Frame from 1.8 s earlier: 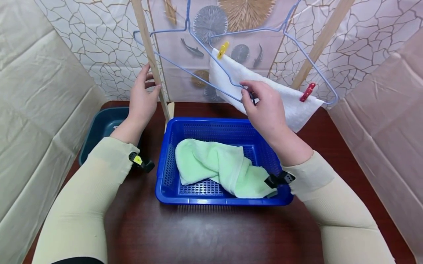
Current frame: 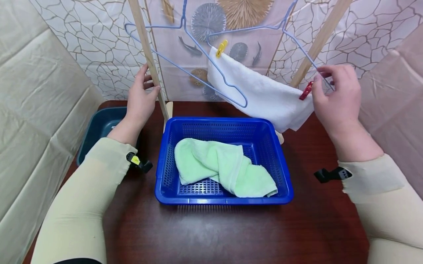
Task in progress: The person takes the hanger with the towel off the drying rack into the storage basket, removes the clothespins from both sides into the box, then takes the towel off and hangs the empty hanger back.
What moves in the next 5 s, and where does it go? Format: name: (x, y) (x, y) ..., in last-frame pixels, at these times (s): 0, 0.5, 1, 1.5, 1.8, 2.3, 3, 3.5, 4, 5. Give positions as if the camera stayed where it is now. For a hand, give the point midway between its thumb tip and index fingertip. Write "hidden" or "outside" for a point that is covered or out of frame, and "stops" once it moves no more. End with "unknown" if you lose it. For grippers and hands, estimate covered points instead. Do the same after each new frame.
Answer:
blue wire hanger: (278, 48) (278, 48) (278, 48) (278, 47) (281, 47) (283, 46) (298, 35) (308, 39) (312, 54) (304, 87)
white towel: (260, 94) (260, 94) (260, 94) (265, 94) (269, 94) (271, 94) (282, 89) (292, 94) (300, 110) (287, 136)
yellow clothespin: (221, 48) (221, 48) (221, 48) (223, 48) (225, 49) (226, 48) (234, 34) (238, 39) (238, 57) (235, 87)
red clothespin: (306, 91) (306, 91) (306, 91) (308, 91) (311, 91) (312, 91) (325, 88) (336, 95) (342, 111) (333, 142)
right hand: (321, 72) (330, 68) (320, 74) (319, 73) (320, 72) (325, 71) (340, 68) (351, 77) (358, 94) (346, 128)

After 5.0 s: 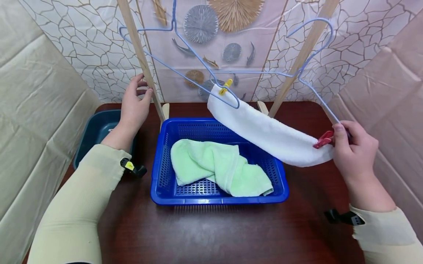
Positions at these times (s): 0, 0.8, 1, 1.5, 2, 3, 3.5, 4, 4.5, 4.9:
blue wire hanger: (293, 86) (283, 116) (280, 123) (272, 129) (267, 121) (244, 97) (235, 91) (232, 84) (232, 79) (231, 79)
white towel: (268, 133) (265, 143) (266, 144) (263, 145) (257, 145) (239, 143) (231, 138) (227, 136) (227, 132) (227, 133)
yellow clothespin: (225, 87) (221, 122) (219, 132) (211, 141) (202, 134) (177, 116) (166, 112) (162, 106) (160, 101) (159, 101)
red clothespin: (323, 139) (323, 162) (323, 168) (322, 168) (319, 157) (298, 129) (289, 122) (289, 117) (288, 113) (287, 113)
left hand: (154, 81) (153, 81) (153, 82) (152, 87) (151, 97) (161, 116) (165, 113) (165, 105) (164, 99) (165, 100)
right hand: (337, 126) (333, 146) (331, 151) (331, 154) (331, 143) (307, 113) (299, 106) (298, 100) (298, 95) (297, 95)

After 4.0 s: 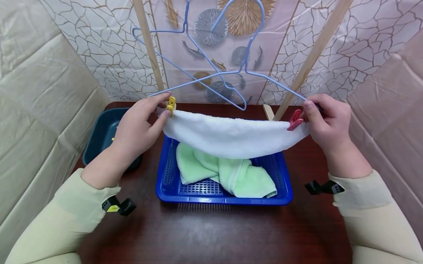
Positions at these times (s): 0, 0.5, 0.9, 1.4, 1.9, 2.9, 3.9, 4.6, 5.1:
yellow clothespin: (171, 106) (169, 100) (168, 100) (170, 106) (170, 109) (163, 109) (144, 110) (122, 125) (115, 137)
red clothespin: (295, 120) (295, 117) (294, 116) (294, 119) (294, 121) (291, 123) (289, 123) stops
left hand: (175, 104) (175, 99) (176, 100) (176, 108) (175, 111) (162, 104) (145, 107) (130, 124) (125, 137)
right hand: (306, 104) (306, 99) (305, 99) (304, 102) (302, 105) (299, 108) stops

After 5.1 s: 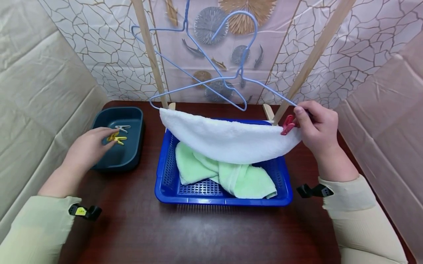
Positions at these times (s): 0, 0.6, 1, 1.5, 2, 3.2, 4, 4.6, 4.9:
yellow clothespin: (113, 136) (116, 146) (119, 149) stops
left hand: (124, 137) (125, 146) (127, 150) (130, 150) (131, 147) (138, 130) (160, 132) (193, 130) (217, 129)

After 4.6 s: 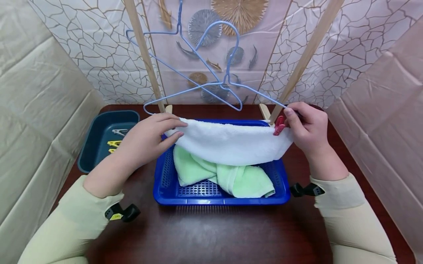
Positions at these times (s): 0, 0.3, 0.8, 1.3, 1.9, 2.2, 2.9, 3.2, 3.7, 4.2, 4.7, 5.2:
white towel: (225, 143) (226, 144) (238, 149) (242, 156) (192, 133) (193, 133) (192, 132) (192, 131) (193, 128) (230, 146) (224, 144) (225, 143)
red clothespin: (280, 125) (279, 126) (277, 126) (275, 127) (276, 125) (276, 125) (274, 130) (274, 128) (269, 123) (240, 119) (203, 121) (176, 123)
left hand: (189, 132) (213, 130) (247, 126) (272, 125) (284, 128) (283, 129) (280, 129) (279, 126) (272, 123) (244, 119) (207, 120) (181, 121)

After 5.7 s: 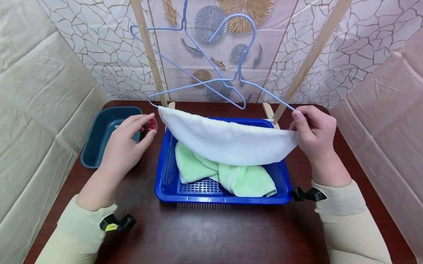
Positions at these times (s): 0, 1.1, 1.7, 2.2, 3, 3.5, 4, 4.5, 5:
blue wire hanger: (234, 94) (234, 93) (234, 94) (235, 94) (234, 92) (236, 89) (236, 85) (240, 81) (239, 82)
red clothespin: (151, 125) (121, 145) (119, 151) (120, 153) (115, 158) stops
left hand: (160, 123) (130, 144) (127, 153) (128, 156) (127, 146) (138, 128) (153, 110) (163, 106) (164, 106)
right hand: (296, 112) (295, 113) (296, 113) (296, 113) (297, 111) (300, 109) (302, 105) stops

